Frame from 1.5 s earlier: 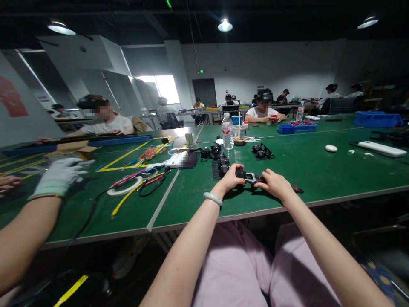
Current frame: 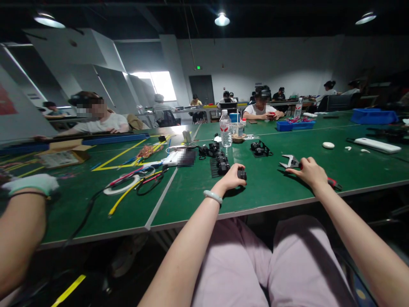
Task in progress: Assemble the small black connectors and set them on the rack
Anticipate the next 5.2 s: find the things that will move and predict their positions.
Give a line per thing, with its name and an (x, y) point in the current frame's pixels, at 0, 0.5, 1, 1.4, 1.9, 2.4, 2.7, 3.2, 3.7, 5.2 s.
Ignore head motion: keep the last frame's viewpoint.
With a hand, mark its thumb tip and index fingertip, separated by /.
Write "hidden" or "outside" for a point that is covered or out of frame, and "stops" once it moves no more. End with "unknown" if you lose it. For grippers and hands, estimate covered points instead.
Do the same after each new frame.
adjustable wrench with red and black handle: (311, 173) (329, 175) (322, 174) stops
left hand: (245, 185)/(245, 169) (246, 184)/(244, 168) (248, 184)/(242, 164) (248, 184)/(242, 163) (247, 184)/(242, 162) (244, 182)/(241, 162) (242, 178)/(238, 161) (242, 177)/(238, 162) (244, 176)/(239, 163) (216, 149)/(214, 148)
right hand: (289, 171)/(302, 167) (303, 168)/(319, 166) (299, 168)/(310, 167) (250, 174)/(248, 167) (246, 179)/(244, 172) (246, 178)/(243, 171) (246, 179)/(244, 172) (245, 177)/(243, 172) (245, 177)/(244, 171) (247, 178)/(245, 165)

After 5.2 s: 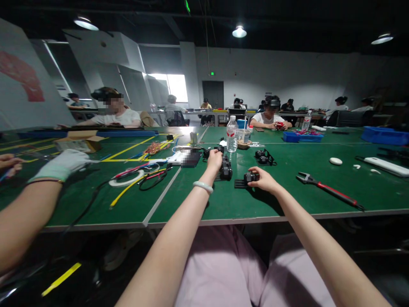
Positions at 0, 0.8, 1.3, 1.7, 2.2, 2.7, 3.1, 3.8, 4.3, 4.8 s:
small black connector: (251, 177) (241, 158) (238, 158) stops
small black connector: (264, 159) (264, 159) (264, 159) (264, 159) (264, 159) (262, 160) (263, 162) (256, 166) (248, 175) (249, 176)
right hand: (249, 185)/(248, 171) (240, 163)/(241, 153) (237, 163)/(237, 152) (236, 163)/(236, 152) (251, 156)/(249, 145) (267, 157)/(270, 157) (270, 158)/(269, 160) (263, 162)/(262, 165) (254, 178)/(252, 174) (253, 183)/(254, 164)

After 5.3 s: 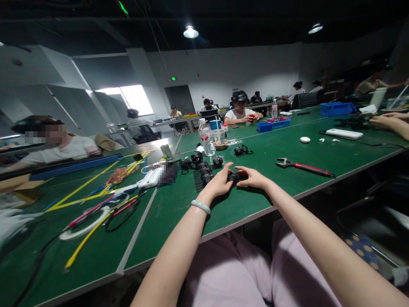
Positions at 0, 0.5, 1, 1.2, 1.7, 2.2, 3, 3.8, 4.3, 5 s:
right hand: (238, 187)/(235, 167) (238, 188)/(234, 168) (240, 181)/(237, 174) (239, 181)/(237, 176) (240, 183)/(236, 176) (243, 184)/(240, 172) (240, 183)/(238, 176) stops

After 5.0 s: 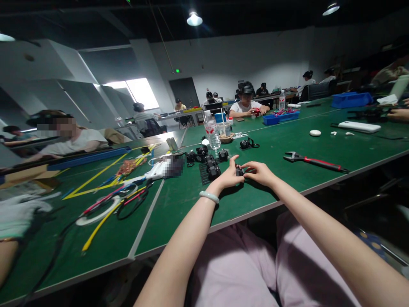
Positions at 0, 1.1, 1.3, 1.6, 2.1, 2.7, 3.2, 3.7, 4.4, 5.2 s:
right hand: (245, 176)/(242, 168) (244, 169)/(239, 170) (243, 168)/(241, 173) (243, 166)/(243, 173) (247, 174)/(243, 164) stops

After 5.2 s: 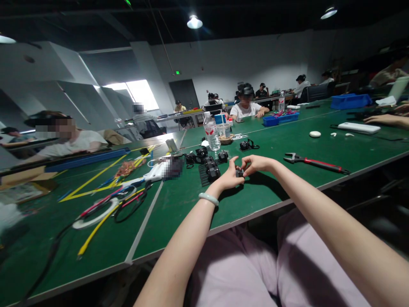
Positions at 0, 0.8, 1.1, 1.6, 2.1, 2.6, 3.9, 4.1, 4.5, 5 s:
right hand: (245, 177)/(245, 170) (244, 172)/(246, 172) (244, 171)/(246, 173) (243, 170)/(245, 174) (244, 168)/(243, 169) (246, 177)/(242, 168) (243, 173)/(241, 171) (243, 173)/(242, 172) (246, 176)/(242, 167) (245, 178)/(242, 168)

